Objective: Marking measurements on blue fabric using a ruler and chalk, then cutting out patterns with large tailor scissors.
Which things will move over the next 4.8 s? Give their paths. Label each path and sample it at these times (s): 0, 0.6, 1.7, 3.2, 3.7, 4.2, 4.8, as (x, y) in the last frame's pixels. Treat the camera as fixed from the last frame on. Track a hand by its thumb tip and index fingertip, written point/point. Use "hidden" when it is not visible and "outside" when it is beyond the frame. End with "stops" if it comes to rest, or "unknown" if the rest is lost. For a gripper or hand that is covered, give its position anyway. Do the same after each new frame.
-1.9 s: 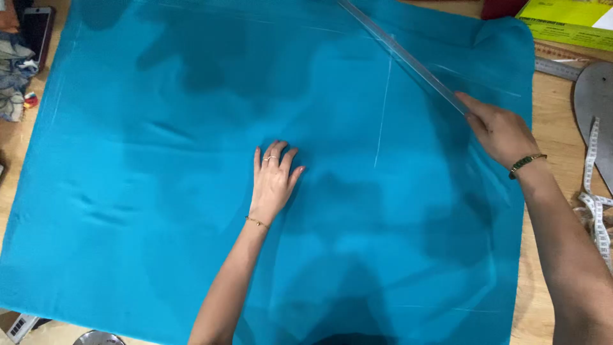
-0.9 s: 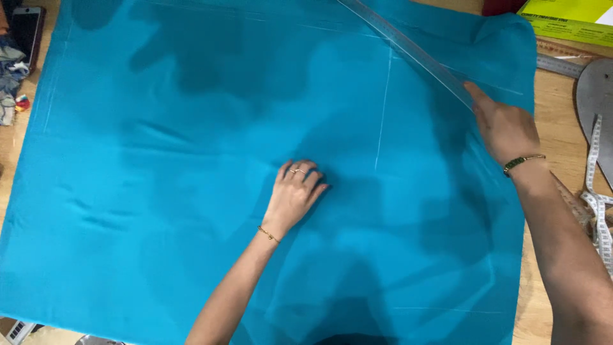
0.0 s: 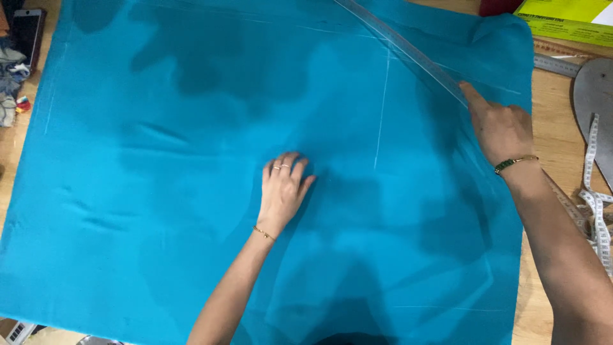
long clear plastic ruler: (441, 78) (441, 78) (436, 79) (344, 171) (338, 196) (342, 222) (352, 236)
left hand: (313, 177)/(305, 161) (277, 163)/(266, 150) (329, 187)/(320, 171) (336, 344)/(335, 333) outside/(337, 339) outside/(340, 342) outside
right hand: (473, 108)/(465, 83) (472, 105)/(465, 83) (467, 106)/(458, 83) (377, 179)/(372, 173) (373, 204)/(366, 197) (379, 232)/(372, 224) (388, 247)/(381, 239)

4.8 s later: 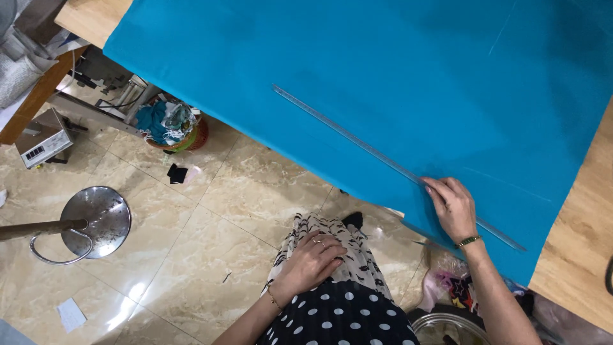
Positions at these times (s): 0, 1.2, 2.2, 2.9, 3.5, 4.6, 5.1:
long clear plastic ruler: (397, 168) (451, 76) (401, 61) (391, 128) (390, 139) (343, 90) (327, 130)
left hand: (340, 262)/(342, 252) (347, 231)/(349, 220) (360, 227)/(360, 219) (364, 231)/(364, 222) stops
right hand: (428, 189)/(424, 179) (473, 102)/(472, 92) (430, 76)/(427, 68) (427, 141)/(421, 134) (425, 155)/(419, 146) (371, 104)/(366, 97) (361, 140)/(355, 133)

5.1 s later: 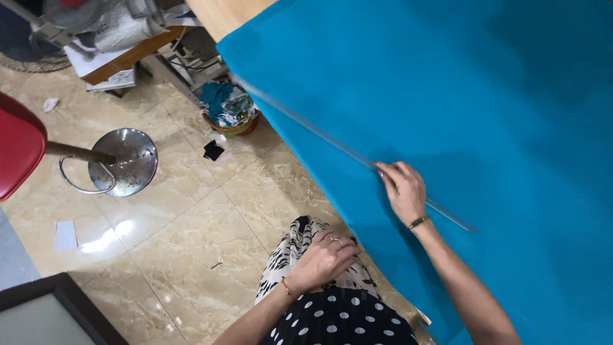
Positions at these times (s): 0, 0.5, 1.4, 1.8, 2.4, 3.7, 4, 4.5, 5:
long clear plastic ruler: (352, 153) (454, 157) (474, 170) (472, 165) (475, 169) (513, 156) (602, 132) outside outside
left hand: (355, 262)/(356, 253) (314, 166)/(321, 158) (351, 148)/(361, 147) (365, 176)/(375, 175) (380, 194)/(385, 188) (392, 193)/(396, 181) (395, 179)/(403, 164) (391, 162)/(399, 145) (387, 160)/(394, 146)
right hand: (382, 173)/(378, 165) (474, 202)/(476, 192) (480, 222)/(486, 212) (475, 216)/(482, 206) (475, 218)/(482, 209) (519, 196)/(523, 186) (604, 163)/(609, 153) outside outside

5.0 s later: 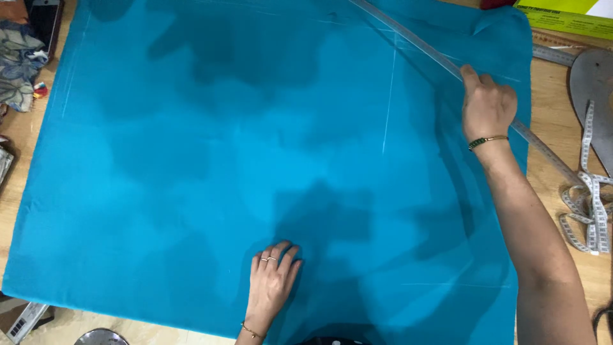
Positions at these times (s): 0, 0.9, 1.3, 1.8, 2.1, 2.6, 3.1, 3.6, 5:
long clear plastic ruler: (460, 75) (461, 77) (463, 76) (465, 77) (449, 88) (434, 89) (394, 71) (398, 77) (327, 190)
left hand: (300, 264)/(295, 248) (352, 276)/(348, 262) (325, 261)/(321, 246) (286, 252)/(279, 239) (284, 247)/(276, 230) (256, 245)/(245, 230) (255, 244)/(244, 230) (245, 252)/(232, 236) (272, 340)/(250, 327)
right hand: (473, 85)/(467, 72) (475, 90)/(469, 75) (478, 90)/(471, 77) (480, 94)/(475, 79) (465, 103)/(461, 91) (450, 104)/(444, 88) (407, 84)/(401, 66) (414, 92)/(407, 75) (369, 200)/(363, 194)

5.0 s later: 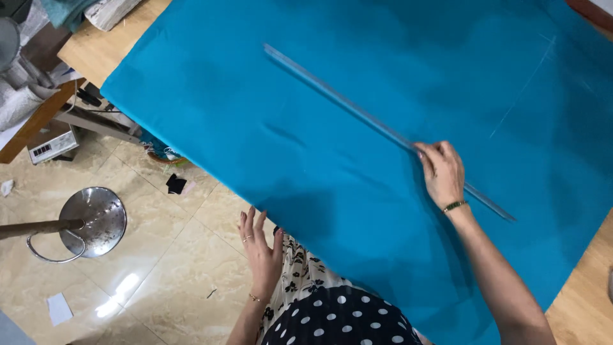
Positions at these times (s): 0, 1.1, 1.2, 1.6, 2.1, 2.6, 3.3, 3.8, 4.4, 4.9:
long clear plastic ruler: (385, 130) (363, 219) (362, 222) (388, 212) (399, 215) (406, 211) (447, 205) (446, 198) (439, 193) (441, 170)
left hand: (282, 229)/(268, 211) (270, 253)/(269, 241) (269, 252)/(268, 240) (255, 179)/(258, 164) (245, 163)/(256, 155) (251, 164)/(259, 157) (309, 176)/(312, 161) (322, 222)/(329, 218) (339, 232)/(350, 228) (362, 215)/(361, 183)
right hand: (420, 155)/(417, 147) (398, 244)/(393, 234) (398, 248)/(392, 237) (415, 241)/(411, 230) (421, 244)/(420, 233) (429, 250)/(429, 239) (449, 275)/(453, 266) (465, 257)/(468, 246) (466, 245)/(466, 233) (462, 205)/(461, 196)

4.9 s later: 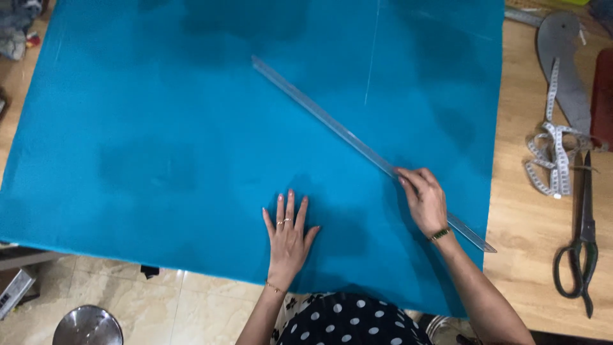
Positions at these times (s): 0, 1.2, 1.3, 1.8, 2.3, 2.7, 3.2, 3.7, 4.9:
long clear plastic ruler: (371, 154) (409, 93) (399, 92) (428, 110) (468, 131) (514, 166) (481, 153) (475, 149) hidden
left hand: (319, 227)/(305, 198) (317, 226)/(302, 196) (316, 226)/(303, 196) (316, 225)/(302, 195) (316, 224)/(302, 195) (317, 224)/(303, 195) (319, 225)/(305, 195) (316, 224)/(301, 195) (331, 219)/(315, 186)
right hand: (402, 180)/(397, 171) (425, 116)/(423, 109) (416, 114)/(415, 108) (446, 129)/(444, 124) (484, 161)/(481, 157) (527, 196)/(526, 192) (485, 189)/(488, 187) (484, 178)/(487, 174) (428, 72)/(432, 72)

